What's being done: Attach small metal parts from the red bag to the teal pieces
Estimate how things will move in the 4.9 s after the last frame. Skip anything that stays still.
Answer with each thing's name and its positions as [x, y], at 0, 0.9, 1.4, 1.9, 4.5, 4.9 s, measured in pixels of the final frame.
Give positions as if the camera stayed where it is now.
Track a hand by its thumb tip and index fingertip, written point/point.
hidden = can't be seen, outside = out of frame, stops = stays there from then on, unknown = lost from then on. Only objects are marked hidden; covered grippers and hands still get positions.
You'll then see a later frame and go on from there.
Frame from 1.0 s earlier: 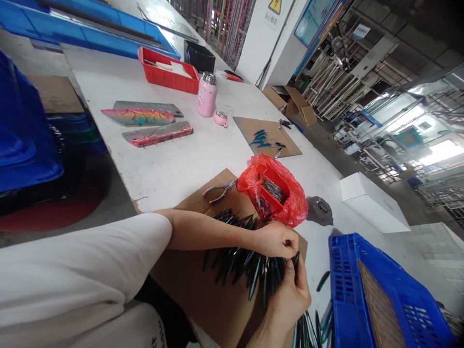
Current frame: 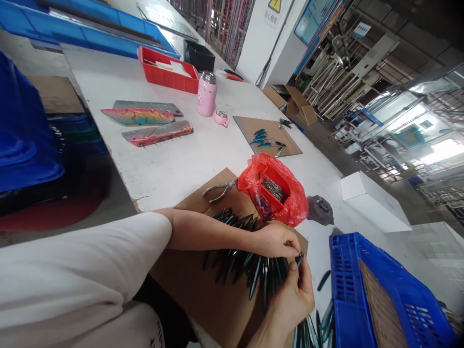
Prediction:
left hand: [297, 254]/[298, 254] [290, 250]/[291, 251] [293, 254]/[294, 252] [303, 259]/[291, 248] [291, 189]/[292, 185] [304, 243]/[302, 236]

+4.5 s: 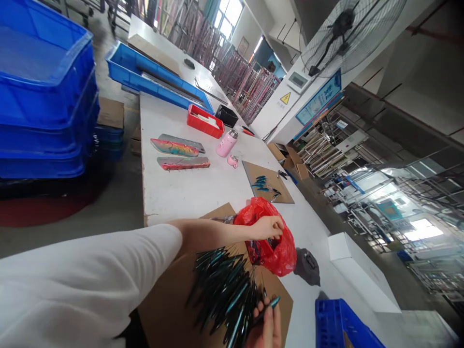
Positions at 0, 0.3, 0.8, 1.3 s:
teal lure body: [268, 308] [274, 305] [276, 310] [282, 303]
left hand: [284, 235]/[285, 231] [292, 288]/[290, 282] [292, 292]/[290, 286] [287, 272]/[283, 272]
right hand: [267, 309]/[270, 297] [272, 307]/[276, 298] [277, 314]/[283, 307] [279, 318]/[285, 319]

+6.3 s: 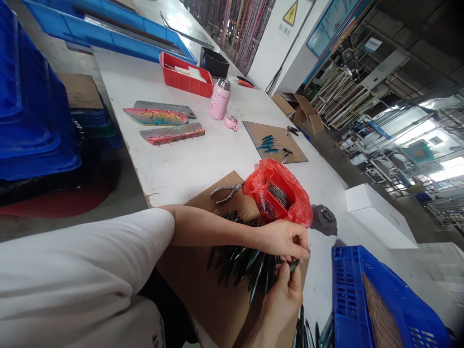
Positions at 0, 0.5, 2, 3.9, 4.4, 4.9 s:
blue perforated plastic crate: [384, 304] [384, 304] outside [398, 323] stops
brown woven mat: [383, 313] [383, 313] outside outside stops
left hand: [312, 260]/[303, 250] [308, 256]/[302, 249] [311, 245]/[308, 243] [290, 256]/[295, 253] [291, 192]/[285, 194] [289, 188]/[287, 184]

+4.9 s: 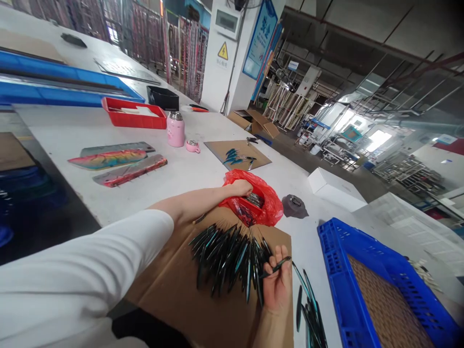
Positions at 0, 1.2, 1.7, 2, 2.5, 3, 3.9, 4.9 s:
teal lure body: [278, 266] [264, 259] [267, 251] [268, 252] [269, 252] [269, 253] [269, 253] hidden
left hand: [256, 189]/[254, 186] [277, 228]/[273, 228] [275, 237]/[275, 236] [274, 237]/[275, 236] [274, 238]/[274, 237] [273, 237]/[274, 236] [273, 240]/[273, 239] [256, 193]/[255, 194]
right hand: [289, 261]/[285, 250] [267, 255]/[267, 247] unknown

